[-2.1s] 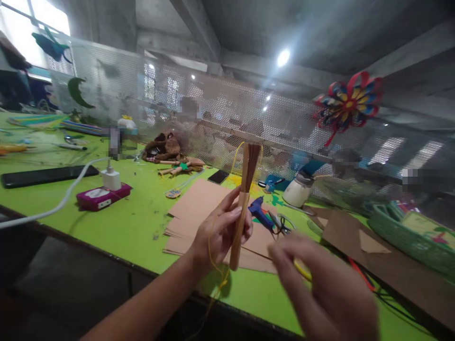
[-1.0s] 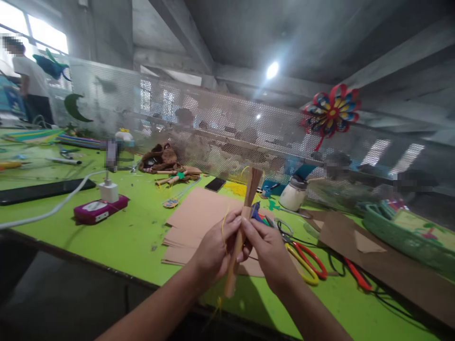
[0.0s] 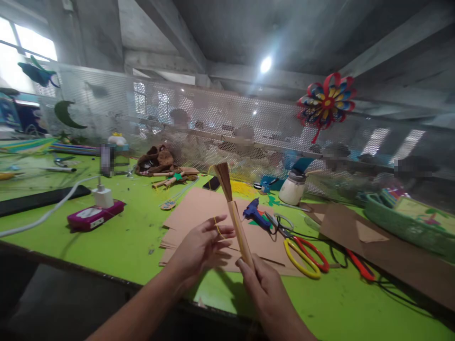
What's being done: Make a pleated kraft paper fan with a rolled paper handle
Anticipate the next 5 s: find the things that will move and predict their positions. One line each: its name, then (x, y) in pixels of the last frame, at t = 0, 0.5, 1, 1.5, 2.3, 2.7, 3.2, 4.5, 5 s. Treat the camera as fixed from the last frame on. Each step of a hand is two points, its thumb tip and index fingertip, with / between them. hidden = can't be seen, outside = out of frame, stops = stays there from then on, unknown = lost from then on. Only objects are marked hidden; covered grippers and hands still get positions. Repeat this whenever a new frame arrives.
folded kraft paper fan with rolled handle and yellow string: (238, 227) (241, 230) (232, 230) (230, 215) (223, 215) (227, 215) stops
blue hot glue gun: (257, 214) (257, 214) (257, 214) (253, 208) (277, 189) (264, 218) (260, 213) stops
left hand: (226, 227)/(226, 216) (206, 217)/(205, 216) (234, 220)/(236, 218) (236, 205)/(238, 206) (227, 206)/(232, 206) (231, 208)/(235, 211) (234, 209)/(235, 213) stops
right hand: (239, 261)/(241, 277) (249, 264)/(255, 282) (234, 262)/(233, 269) (253, 214)/(255, 210) (272, 197)/(266, 196) (261, 224)/(253, 228) (259, 228)/(251, 230) (259, 221)/(250, 232) (259, 222)/(248, 232)

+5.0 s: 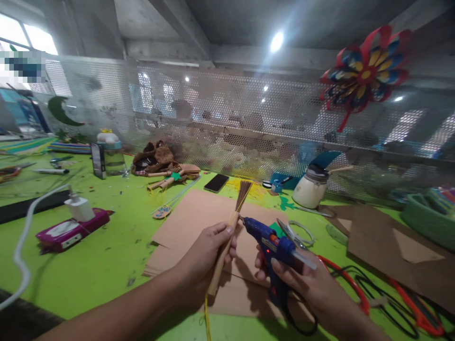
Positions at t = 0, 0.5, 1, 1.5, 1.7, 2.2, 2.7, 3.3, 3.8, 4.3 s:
folded kraft paper fan with rolled handle and yellow string: (229, 237) (229, 238) (228, 238) (228, 238) (229, 239) (226, 237) (225, 234) (237, 248) (244, 254) (246, 257)
blue hot glue gun: (274, 245) (274, 244) (272, 247) (270, 251) (274, 245) (270, 253) (268, 222) (249, 216) stops
left hand: (238, 229)/(240, 233) (238, 230)/(240, 233) (236, 229)/(238, 234) (235, 230)/(238, 232) (236, 231)/(240, 232) (234, 227)/(238, 229) (232, 223)/(236, 223) (243, 237)/(252, 240) (249, 248)/(260, 251) (251, 251)/(260, 257)
right hand: (272, 260)/(256, 266) (270, 259)/(257, 265) (269, 263)/(256, 269) (267, 268)/(257, 276) (270, 262)/(263, 271) (269, 270)/(262, 278) (271, 232)/(266, 224) (252, 230)/(245, 236) (253, 235)/(255, 250) (256, 234)/(258, 253)

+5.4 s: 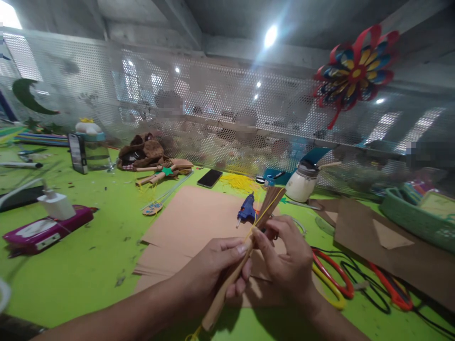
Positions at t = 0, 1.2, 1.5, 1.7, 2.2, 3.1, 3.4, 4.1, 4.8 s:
folded kraft paper fan with rolled handle and yellow string: (245, 252) (244, 253) (243, 246) (237, 241) (234, 244) (235, 243) (234, 247) (236, 248) (238, 252)
left hand: (250, 244)/(252, 270) (251, 244)/(251, 265) (255, 245)/(254, 251) (245, 236)/(245, 244) (242, 235)/(243, 239) (241, 232)/(245, 230) (240, 233)/(244, 234) (247, 234)/(248, 234) (249, 241)/(252, 234)
right hand: (259, 232)/(261, 231) (261, 232)/(260, 243) (261, 235)/(261, 246) (272, 225)/(267, 218) (267, 223)/(259, 214) (249, 246)/(242, 217) (245, 251)/(240, 219) (240, 258)/(240, 223) (239, 259)/(239, 223)

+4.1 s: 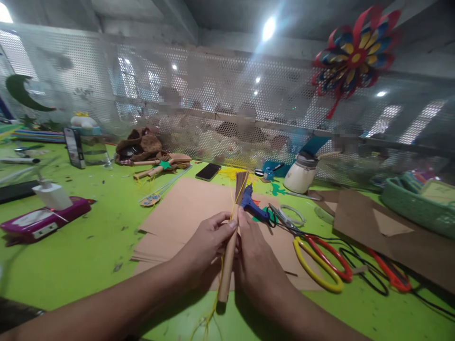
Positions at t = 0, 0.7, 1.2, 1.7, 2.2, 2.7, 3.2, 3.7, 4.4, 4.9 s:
folded kraft paper fan with rolled handle and yellow string: (232, 235) (233, 238) (234, 237) (230, 236) (231, 236) (233, 239) (232, 240) (226, 229) (216, 218) (204, 213)
left hand: (242, 220)/(245, 221) (244, 226)/(248, 220) (242, 221)/(246, 221) (241, 220)/(243, 222) (242, 221)/(243, 224) (244, 223)/(247, 226) (245, 223)/(247, 228) (237, 213)/(241, 219) (225, 206)/(222, 212) (212, 205)/(208, 210)
right hand: (237, 245)/(236, 211) (235, 245)/(235, 210) (234, 245)/(238, 207) (238, 251)/(236, 212) (239, 253)/(235, 213) (239, 247)/(242, 207) (238, 248)/(241, 208) (237, 252)/(231, 215) (253, 220)/(243, 212) (244, 231)/(235, 217)

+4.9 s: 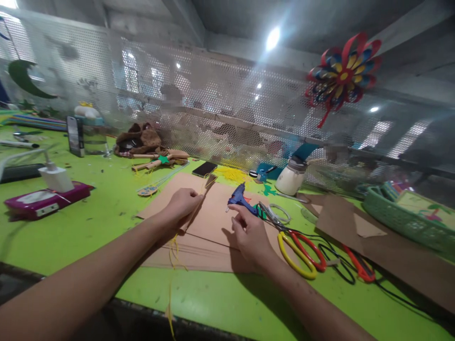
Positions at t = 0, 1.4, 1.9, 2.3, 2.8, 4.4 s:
left hand: (206, 198)/(202, 203) (229, 216)/(228, 228) (229, 216)/(233, 223) (229, 216)/(230, 227) (227, 216)/(231, 224) (230, 231)/(239, 235)
right hand: (233, 222)/(226, 209) (231, 208)/(226, 229) (231, 210)/(224, 236) (230, 213)/(217, 242) (233, 218)/(215, 243) (276, 183)/(276, 184)

